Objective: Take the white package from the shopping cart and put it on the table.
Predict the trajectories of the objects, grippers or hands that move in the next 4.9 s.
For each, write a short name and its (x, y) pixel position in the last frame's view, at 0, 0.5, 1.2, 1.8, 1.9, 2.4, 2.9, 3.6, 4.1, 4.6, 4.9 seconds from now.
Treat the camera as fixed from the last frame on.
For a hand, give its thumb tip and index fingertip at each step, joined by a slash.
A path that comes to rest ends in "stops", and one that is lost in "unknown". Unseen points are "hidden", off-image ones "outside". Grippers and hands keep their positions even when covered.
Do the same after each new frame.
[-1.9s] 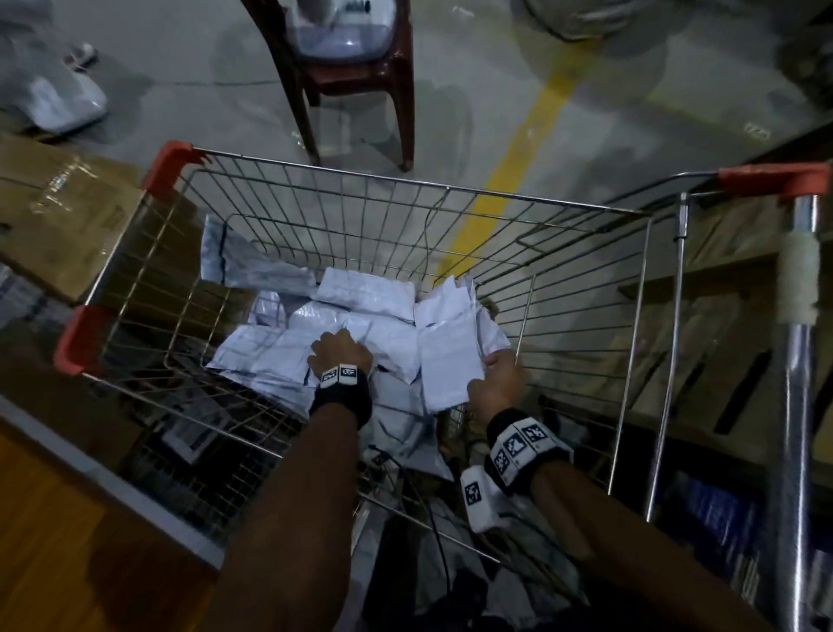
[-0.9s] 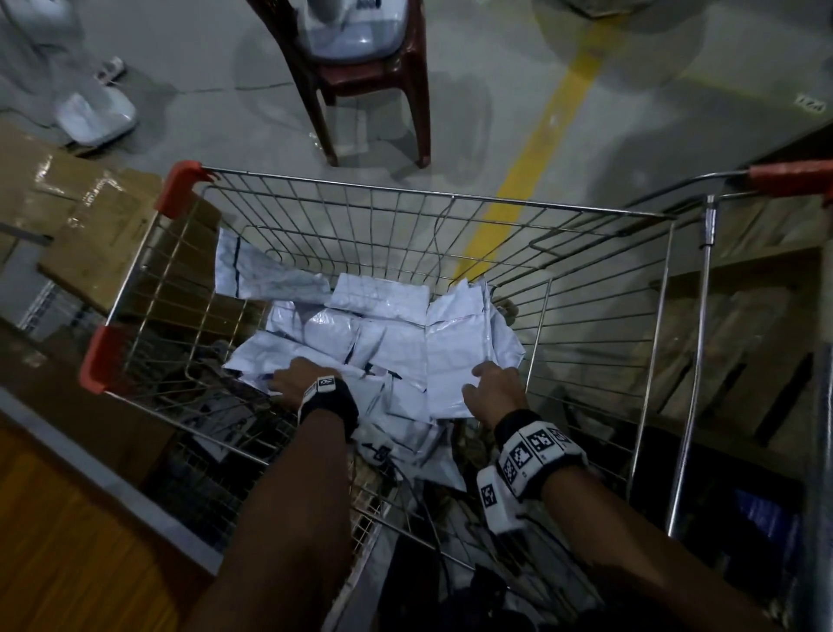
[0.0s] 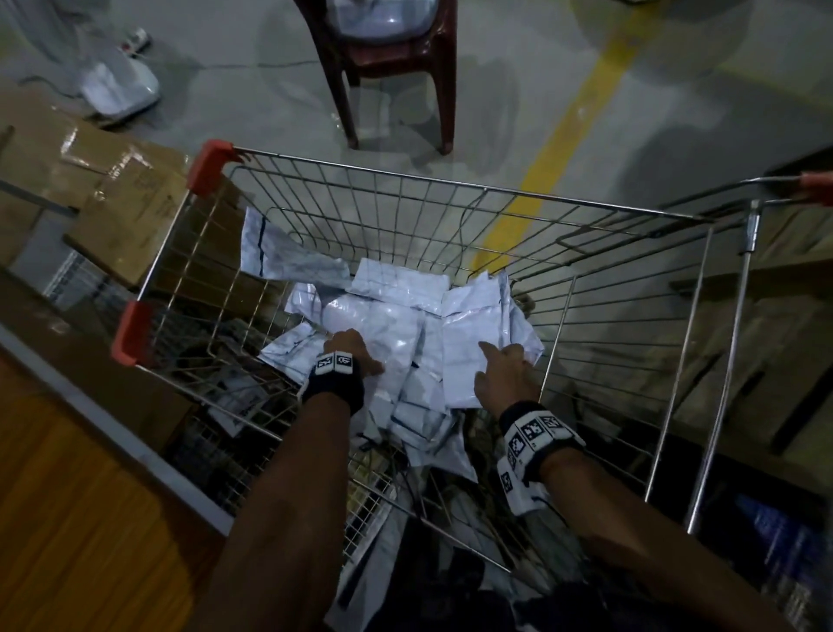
glossy white package: (387, 365) (389, 355) (398, 298) (379, 288) (370, 291) (224, 529) outside outside outside outside outside
small flat white package: (471, 358) (473, 357) (480, 342) (494, 318) (493, 315) (508, 414) outside outside outside outside outside
left hand: (389, 369)/(358, 364) (414, 378)/(369, 319) (416, 304)/(389, 255) (403, 304)/(358, 239) (403, 309)/(348, 238) (300, 566)/(183, 441) outside outside outside outside outside
right hand: (481, 374)/(481, 346) (458, 378)/(493, 350) (453, 409)/(494, 350) (458, 351)/(482, 311) (466, 363)/(484, 310) outside/(504, 487) outside outside outside outside outside

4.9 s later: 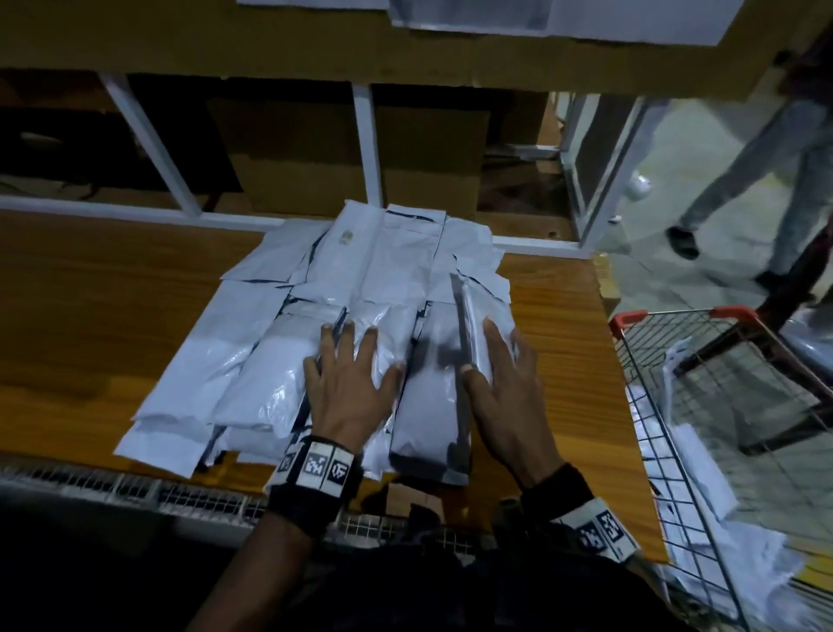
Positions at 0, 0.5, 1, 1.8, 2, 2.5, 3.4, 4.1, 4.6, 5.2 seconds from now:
glossy white package: (371, 367) (358, 363) (358, 369) (354, 359) (354, 359) (354, 359) hidden hidden hidden hidden
small flat white package: (484, 321) (473, 272) (462, 251) (464, 265) (464, 265) (464, 265) hidden hidden hidden hidden
flat white package: hidden hidden hidden hidden hidden hidden hidden (762, 553) (753, 556) (806, 542)
left hand: (396, 363)/(371, 329) (379, 328)/(383, 317) (374, 365)/(381, 339) (381, 369)/(390, 357) (410, 386)/(416, 375) (662, 599)/(653, 576) (793, 444)/(770, 442) (746, 471)/(731, 466) (675, 479)/(671, 459) (683, 429)/(677, 405)
right hand: (470, 367)/(490, 319) (440, 303)/(472, 264) (426, 254)/(454, 234) (461, 293)/(486, 273) (518, 375)/(547, 348) outside outside (748, 567)/(756, 571) (744, 588)/(767, 592) outside

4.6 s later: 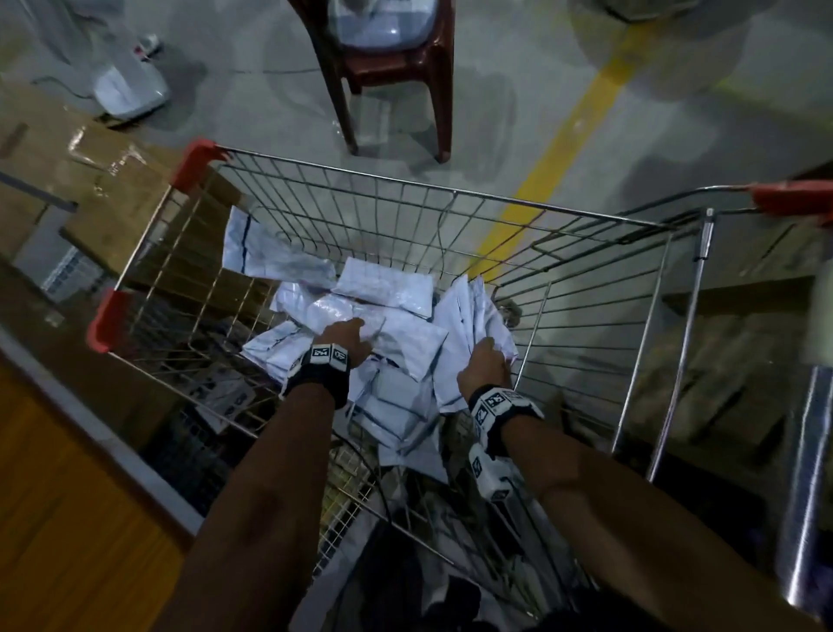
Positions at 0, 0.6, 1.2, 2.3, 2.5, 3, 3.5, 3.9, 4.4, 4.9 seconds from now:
long white package with black stripe: (276, 255) (276, 255) (275, 259) (367, 349) (371, 354) (371, 348) (378, 274) (377, 265) (256, 282) outside
flat white package: (456, 336) (450, 322) (450, 342) (454, 338) (454, 338) (454, 333) (461, 332) (459, 340) (423, 382) outside
left hand: (370, 342)/(358, 319) (327, 300)/(305, 280) (293, 264)/(244, 279) (345, 299)/(338, 296) (376, 323)/(341, 293) (383, 347)/(355, 303) (373, 291)/(356, 240) (354, 290)/(339, 232) (184, 413)/(47, 308) outside
right hand: (469, 373)/(484, 347) (494, 348)/(491, 335) (476, 399)/(483, 382) (456, 366)/(472, 343) (445, 367)/(472, 355) (428, 354)/(450, 310) (428, 374)/(447, 322) (423, 344)/(450, 324) (370, 494)/(385, 384) outside

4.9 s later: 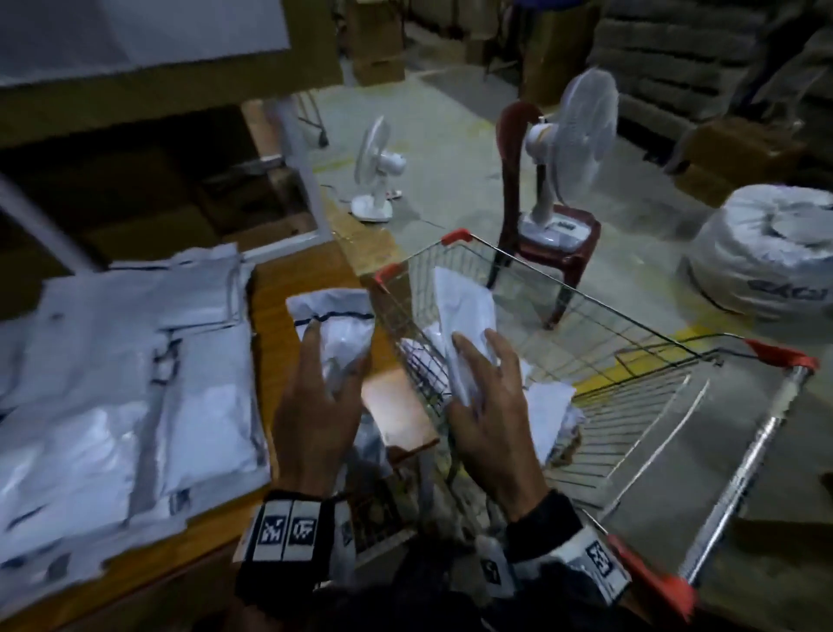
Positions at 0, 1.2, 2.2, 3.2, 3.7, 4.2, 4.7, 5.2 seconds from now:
long white package with black stripe: (336, 354) (61, 387) (93, 454) (122, 443) (122, 443) (122, 443) (92, 429) (56, 465)
flat white package: (466, 326) outside (50, 331) outside outside stops
left hand: (358, 362)/(316, 321) outside outside outside outside outside outside outside
right hand: (454, 392)/(456, 336) outside (45, 395)/(49, 346) outside outside/(9, 355) outside outside outside

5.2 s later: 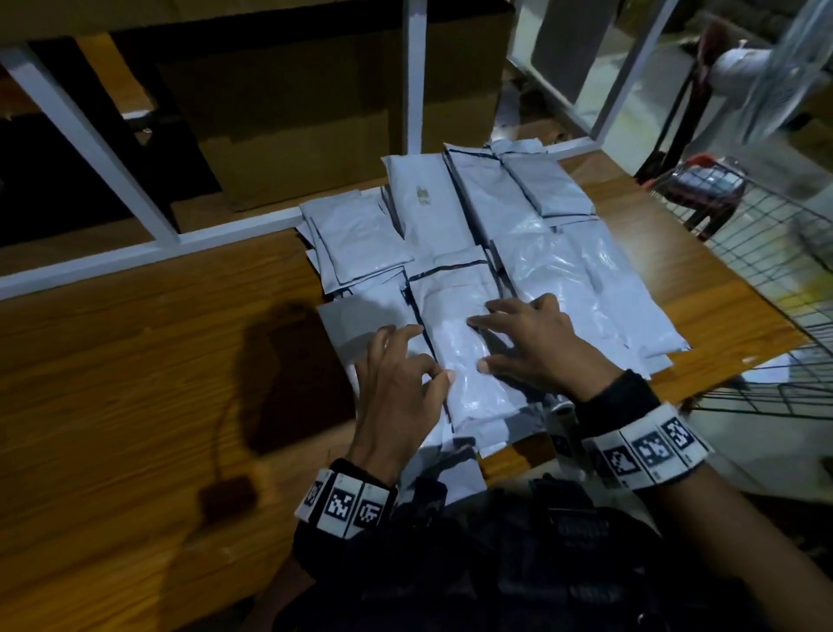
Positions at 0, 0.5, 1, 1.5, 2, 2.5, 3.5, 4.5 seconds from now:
long flat white package: (388, 378) (401, 394) (454, 476) (402, 444) (416, 391) (429, 393) hidden hidden
left hand: (449, 376)/(440, 385) (439, 348)/(418, 333) (547, 396)/(489, 372) (432, 431)/(400, 421) (421, 410)/(409, 376) (484, 437)/(472, 399) outside (774, 274)/(764, 272)
right hand: (476, 361)/(468, 312) (533, 365)/(520, 319) (705, 375)/(688, 334) (732, 399)/(710, 357) (678, 404)/(663, 360) (653, 435)/(642, 391) outside (783, 323)/(786, 330)

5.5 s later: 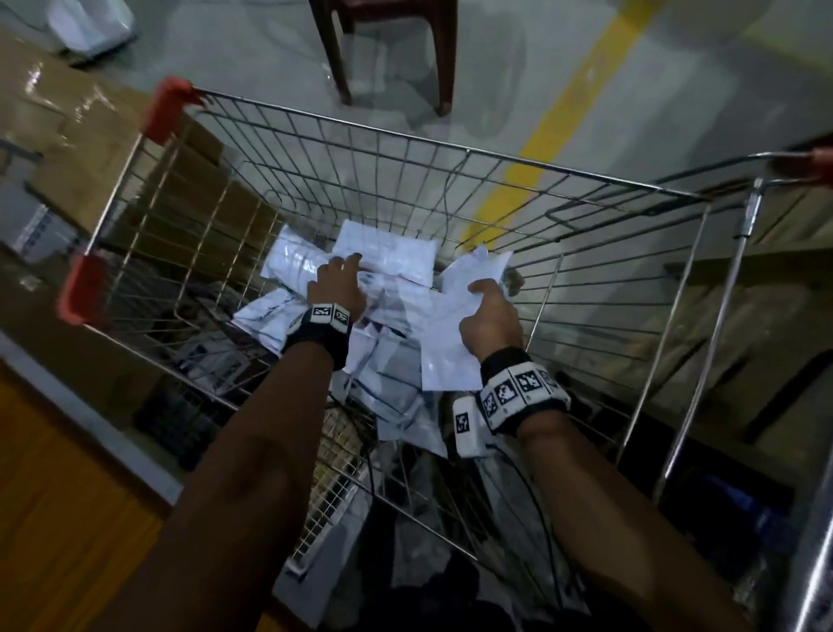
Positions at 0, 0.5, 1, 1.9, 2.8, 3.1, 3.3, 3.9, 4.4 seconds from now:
glossy white package with black stripe: (297, 265) (297, 265) (289, 275) (394, 311) (381, 258) (380, 246) (374, 241) (241, 292) outside
thin white package: (450, 339) (446, 347) (446, 350) (454, 332) (465, 303) (462, 300) (455, 302) (495, 385) hidden
left hand: (356, 290)/(355, 254) (338, 299)/(349, 266) (341, 291)/(348, 272) (377, 288)/(360, 265) (395, 273)/(355, 219) (397, 270)/(351, 209) (394, 274)/(343, 203) (294, 369)/(124, 219) unknown
right hand: (476, 320)/(473, 288) (464, 330)/(469, 315) (456, 332)/(468, 321) (465, 337)/(474, 337) (428, 345)/(467, 308) (446, 327)/(468, 282) (446, 313)/(463, 269) (521, 392)/(557, 310) outside

